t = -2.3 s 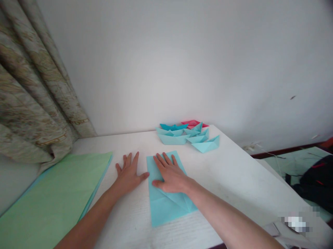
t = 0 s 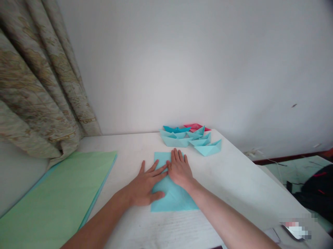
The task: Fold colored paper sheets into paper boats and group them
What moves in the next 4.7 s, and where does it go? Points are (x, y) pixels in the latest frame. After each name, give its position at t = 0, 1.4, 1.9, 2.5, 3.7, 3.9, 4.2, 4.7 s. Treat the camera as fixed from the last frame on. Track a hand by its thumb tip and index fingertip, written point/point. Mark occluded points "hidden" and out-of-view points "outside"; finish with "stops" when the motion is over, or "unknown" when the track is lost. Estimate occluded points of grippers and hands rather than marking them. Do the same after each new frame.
light blue paper sheet: (173, 184) (154, 178) (165, 190) (163, 189) (149, 207) (149, 208) (149, 207) (149, 183)
left hand: (165, 195)/(169, 170) (149, 169)/(153, 159) (161, 196)/(164, 169) (158, 186)/(155, 161) (157, 181)/(153, 164) (156, 182)/(155, 164) (151, 174)/(156, 158) (142, 157)/(139, 152)
right hand: (168, 161)/(173, 151) (151, 185)/(154, 160) (157, 176)/(151, 161) (156, 174)/(158, 157) (160, 172)/(155, 157) (162, 172)/(155, 156) (164, 170)/(157, 155) (163, 163)/(170, 146)

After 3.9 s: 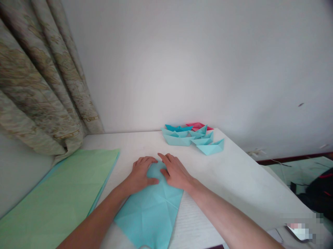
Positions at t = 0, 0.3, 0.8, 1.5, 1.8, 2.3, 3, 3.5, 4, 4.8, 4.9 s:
light blue paper sheet: (151, 205) (151, 204) (152, 181) (156, 163) (158, 163) (160, 160) (155, 168) (157, 163) (155, 174) (166, 203) (167, 203)
left hand: (158, 180)/(157, 162) (154, 172)/(158, 156) (144, 155)/(142, 151) (149, 155)/(148, 156) (149, 156)/(149, 159) (148, 156)/(148, 158) (145, 157)/(145, 150) (150, 159)/(150, 156) (149, 161)/(148, 165) (162, 174)/(160, 184) (161, 171)/(157, 182)
right hand: (164, 170)/(158, 155) (166, 169)/(160, 153) (165, 162)/(173, 145) (168, 155)/(170, 156) (168, 155)/(169, 157) (170, 155)/(170, 156) (169, 157)/(167, 157) (168, 157)/(168, 154) (164, 171)/(165, 171) (159, 169)/(162, 174) (159, 167)/(161, 172)

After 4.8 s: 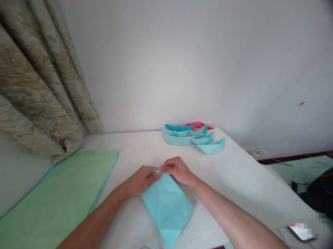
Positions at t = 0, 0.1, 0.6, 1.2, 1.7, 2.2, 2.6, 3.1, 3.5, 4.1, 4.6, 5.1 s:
light blue paper sheet: (166, 204) (167, 204) (156, 181) (148, 175) (159, 203) (160, 207) (160, 206) (160, 205) (160, 199) (157, 182) (152, 167) (155, 164)
left hand: (162, 174)/(160, 184) (161, 171)/(157, 182) (148, 157)/(142, 167) (141, 153)/(138, 162) (157, 169)/(150, 179) (160, 172)/(151, 181) (160, 170)/(152, 181) (160, 170)/(152, 180) (157, 166)/(152, 177) (150, 157)/(145, 167) (141, 150)/(138, 160) (149, 157)/(149, 156)
right hand: (159, 169)/(162, 174) (159, 168)/(162, 173) (159, 168)/(164, 171) (160, 170)/(163, 171) (159, 170)/(161, 173) (159, 167)/(160, 171) (160, 165)/(161, 170) (160, 166)/(161, 170) (160, 166)/(161, 170) (162, 165)/(163, 169) (167, 156)/(168, 162) (169, 153)/(170, 155)

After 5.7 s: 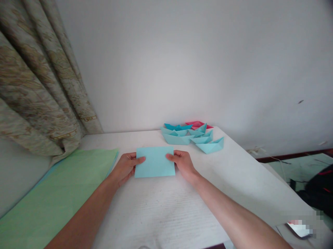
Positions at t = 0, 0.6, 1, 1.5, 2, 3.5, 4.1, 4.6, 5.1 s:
light blue paper sheet: (155, 161) (156, 154) (157, 163) (157, 156) (154, 149) (153, 157) (148, 148) (151, 150) (155, 179)
left hand: (148, 158)/(149, 156) (146, 156)/(147, 155) (150, 165)/(152, 168) (150, 161)/(153, 162) (153, 159)/(154, 162) (154, 165)/(153, 159) (153, 160)/(152, 156) (154, 162)/(154, 161) (156, 167)/(157, 155)
right hand: (166, 155)/(167, 157) (170, 151)/(170, 155) (171, 150)/(170, 153) (164, 158)/(163, 159) (162, 159)/(164, 162) (168, 153)/(168, 155) (159, 164)/(162, 168) (172, 149)/(171, 152) (174, 150)/(170, 156)

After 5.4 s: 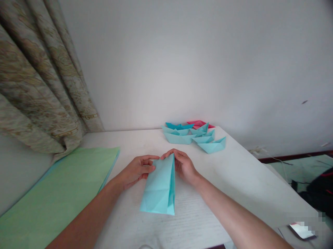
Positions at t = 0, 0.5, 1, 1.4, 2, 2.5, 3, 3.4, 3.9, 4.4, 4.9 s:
light blue paper sheet: (160, 187) (156, 181) (155, 187) (161, 185) (155, 184) (154, 187) (153, 189) (148, 182) (149, 182) (151, 185) (152, 186)
left hand: (157, 168)/(160, 159) (153, 160)/(152, 154) (153, 157)/(155, 157) (144, 147)/(149, 161) (139, 157)/(144, 158) (154, 177)/(162, 169) (155, 175)/(158, 166) (150, 163)/(150, 158) (151, 163)/(152, 156) (155, 177)/(156, 159) (154, 186)/(156, 159)
right hand: (174, 151)/(168, 157) (171, 152)/(165, 154) (165, 161)/(163, 159) (168, 157)/(164, 158) (171, 160)/(170, 148) (166, 166)/(168, 149) (166, 169)/(157, 159) (163, 181)/(152, 169) (162, 178)/(151, 169) stops

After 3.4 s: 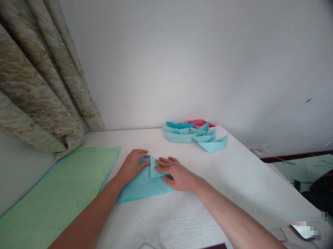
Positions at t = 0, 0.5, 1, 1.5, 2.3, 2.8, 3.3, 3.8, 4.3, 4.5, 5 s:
light blue paper sheet: (148, 181) (150, 181) (152, 183) (153, 184) (153, 188) (151, 185) (153, 188) (153, 188) (151, 180) stops
left hand: (151, 162)/(151, 157) (152, 162)/(153, 155) (156, 176)/(156, 158) (155, 185)/(156, 158) (157, 179)/(157, 173) (155, 171)/(154, 168) (158, 182)/(159, 177) (158, 183)/(158, 174) (156, 177)/(155, 168) unknown
right hand: (163, 180)/(152, 168) (163, 177)/(152, 167) (160, 178)/(152, 166) (161, 176)/(153, 166) (162, 176)/(153, 169) (162, 176)/(153, 167) (162, 176)/(154, 166) (162, 176)/(153, 166) (163, 175)/(153, 166) (163, 175)/(153, 165) (164, 168)/(162, 175)

